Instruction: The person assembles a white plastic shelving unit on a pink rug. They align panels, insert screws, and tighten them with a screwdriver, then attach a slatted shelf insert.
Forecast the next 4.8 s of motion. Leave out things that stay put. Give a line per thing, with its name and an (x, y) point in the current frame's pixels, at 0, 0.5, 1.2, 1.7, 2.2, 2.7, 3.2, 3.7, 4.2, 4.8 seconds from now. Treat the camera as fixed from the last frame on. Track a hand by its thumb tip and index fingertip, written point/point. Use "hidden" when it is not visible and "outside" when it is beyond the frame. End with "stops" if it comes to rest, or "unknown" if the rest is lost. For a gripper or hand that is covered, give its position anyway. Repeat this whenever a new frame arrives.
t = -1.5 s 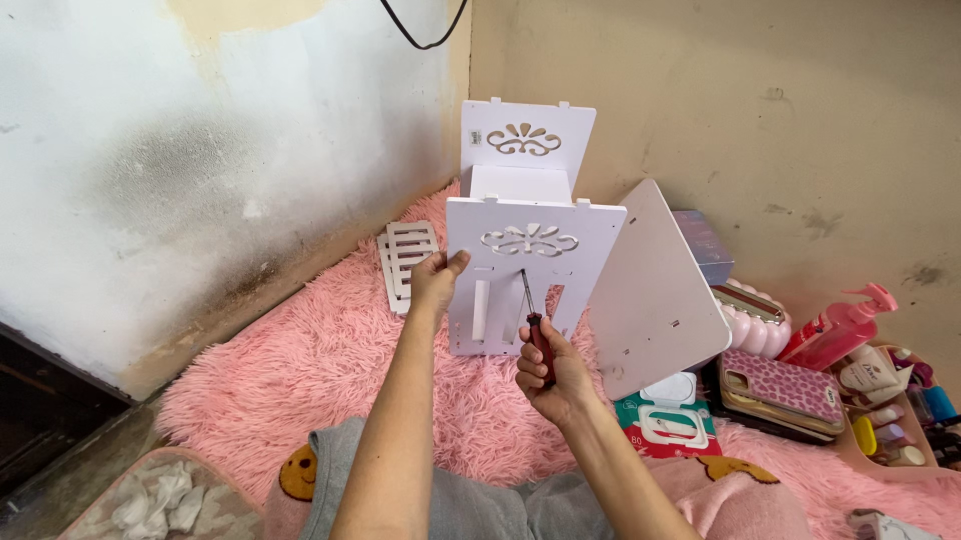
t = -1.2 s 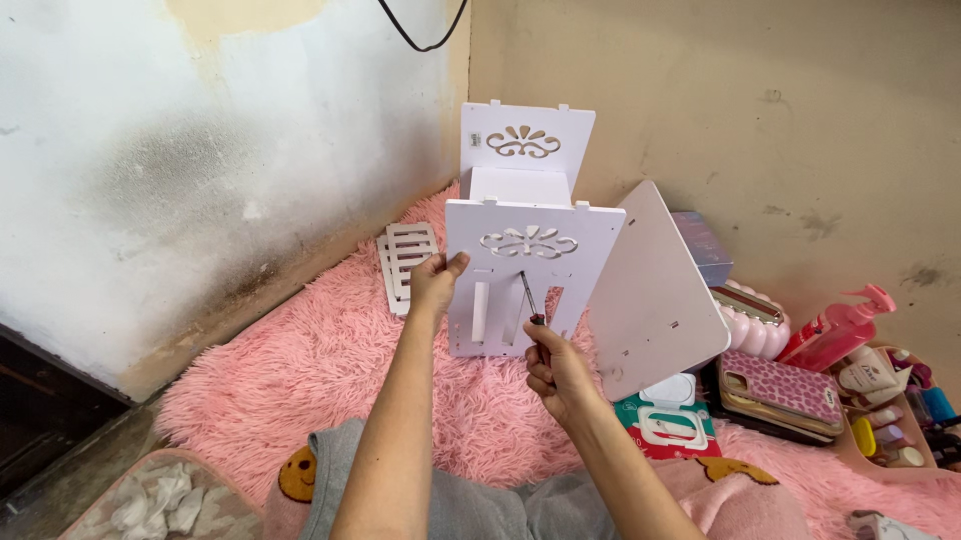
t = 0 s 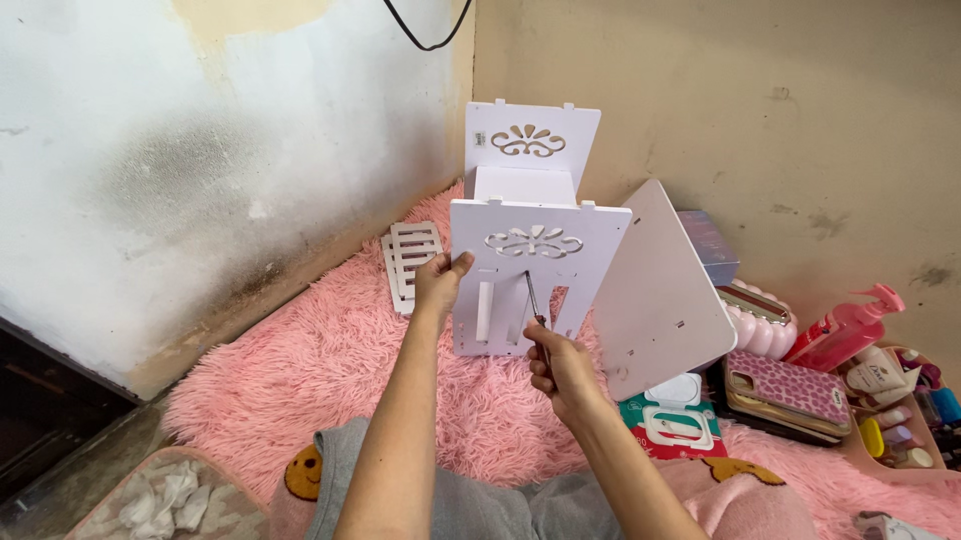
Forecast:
screwdriver with dark red handle: (539, 322) (541, 323) (575, 371) (600, 382) (601, 419) stops
right hand: (540, 323)/(525, 336) (552, 315)/(532, 327) (576, 359)/(560, 369) (595, 396)/(606, 400) (582, 375)/(606, 356) (588, 320)/(595, 305) (605, 301)/(597, 292) (610, 289)/(599, 293) (616, 273)/(605, 278) (593, 217)/(566, 233)

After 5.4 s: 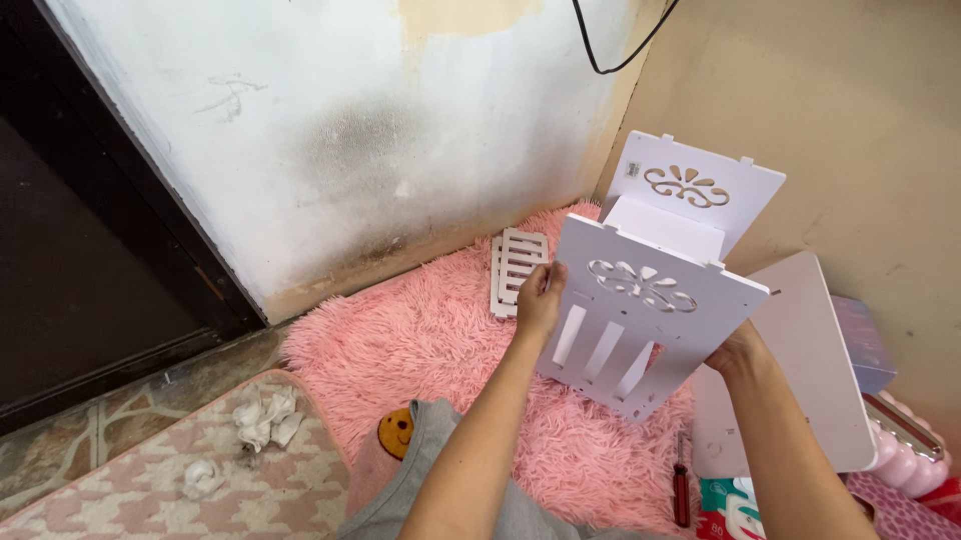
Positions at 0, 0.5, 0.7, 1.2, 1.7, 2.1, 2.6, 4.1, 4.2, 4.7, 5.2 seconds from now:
white plastic shelving unit: (655, 273) (646, 268) (660, 260) (672, 277) (673, 285) (678, 292) (675, 288) (670, 279) (672, 278) (673, 276) (665, 282)
left hand: (561, 264)/(566, 280) (539, 220)/(523, 215) (560, 232)/(534, 222) (571, 254)/(571, 247) (594, 276)/(576, 242) (596, 285)/(580, 255) (596, 287)/(575, 260) (591, 220)/(585, 216) (584, 223)/(580, 218) (605, 252)/(577, 237) (664, 319)/(675, 308)
right hand: (692, 281)/(670, 282) (657, 288)/(661, 271) (644, 273)/(660, 257) (626, 273)/(658, 265) (622, 277)/(620, 273) (656, 354)/(652, 358) (736, 343)/(753, 341) (696, 345)/(772, 325) (694, 345)/(769, 324) (681, 343)/(758, 318) (688, 368)/(756, 311)

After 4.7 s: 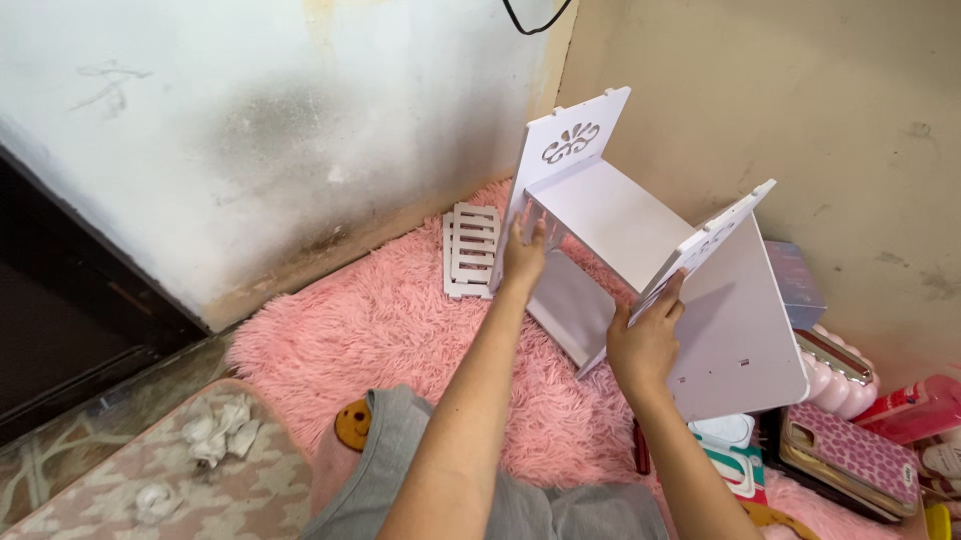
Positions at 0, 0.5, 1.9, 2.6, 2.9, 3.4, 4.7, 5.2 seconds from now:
white plastic shelving unit: (610, 239) (602, 246) (620, 244) (626, 252) (631, 238) (607, 233) stops
left hand: (545, 221)/(518, 208) (604, 282)/(615, 269) (629, 319)/(625, 314) (584, 310)/(583, 306) (552, 280)/(556, 280) (523, 269)/(524, 259) stops
right hand: (620, 303)/(688, 272) (629, 326)/(686, 265) (766, 241)/(744, 247) (778, 264)/(750, 265) (744, 262)/(736, 263) (671, 277)/(689, 271) (646, 389)/(648, 389) (640, 389)/(644, 385)

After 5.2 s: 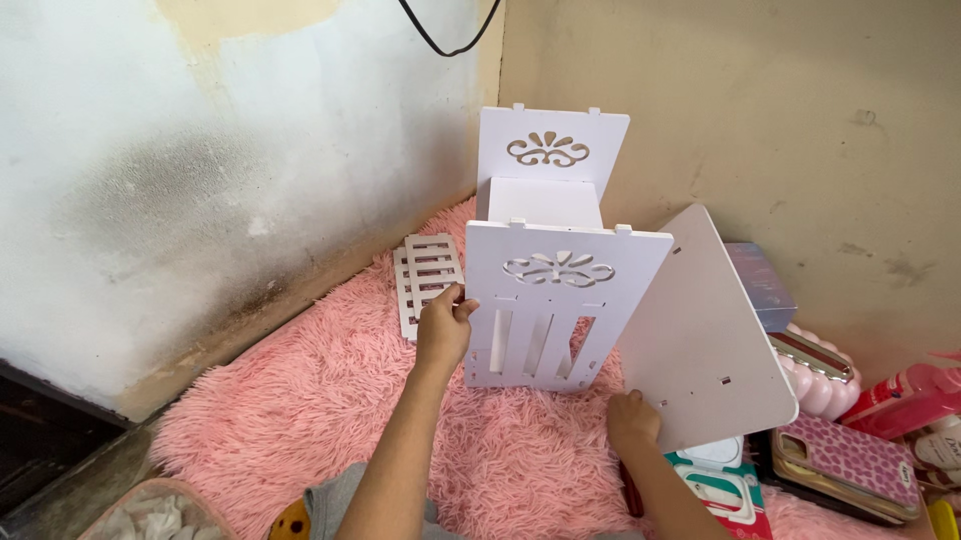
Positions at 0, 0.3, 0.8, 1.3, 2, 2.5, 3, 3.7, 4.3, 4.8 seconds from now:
right hand: (619, 412)/(623, 406) (621, 415)/(626, 411) (622, 416)/(639, 408) (626, 398)/(641, 400) (549, 321)/(559, 324) (549, 314)/(555, 310) (544, 313)/(552, 312) (543, 308)/(550, 310) (539, 305)/(550, 310) (537, 308)/(558, 319)

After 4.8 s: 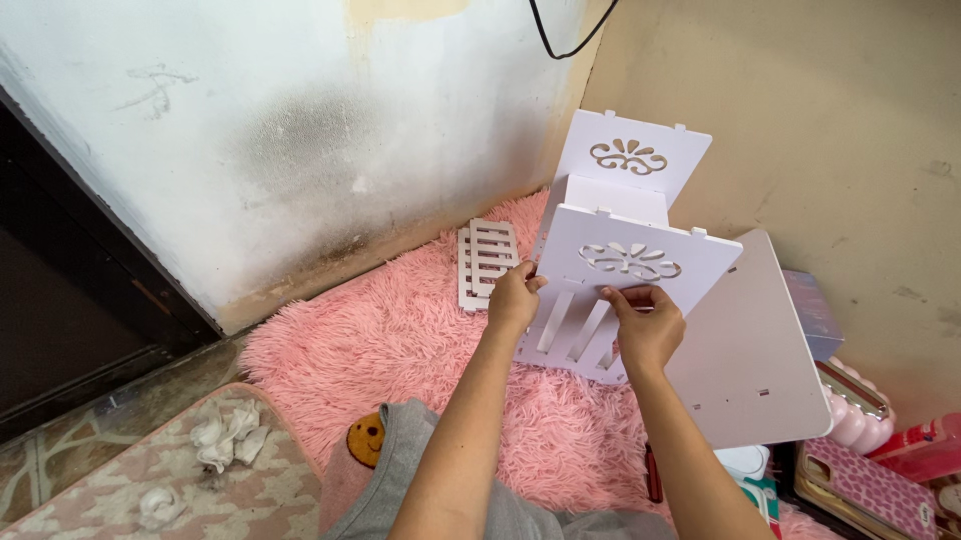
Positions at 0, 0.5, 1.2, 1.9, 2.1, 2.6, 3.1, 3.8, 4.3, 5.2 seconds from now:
screwdriver with dark red handle: (652, 465) (652, 465) (649, 434) (621, 368) (618, 361) (614, 357) (615, 357) (625, 360) (609, 363) (614, 359)
right hand: (604, 290)/(621, 303) (629, 377)/(641, 386) (638, 436)/(645, 450) (597, 385)/(598, 374) (592, 379)/(594, 369) (590, 374)/(592, 366) (592, 374)/(594, 367) (600, 375)/(620, 370) (595, 358)/(602, 363) (598, 356)/(598, 362)

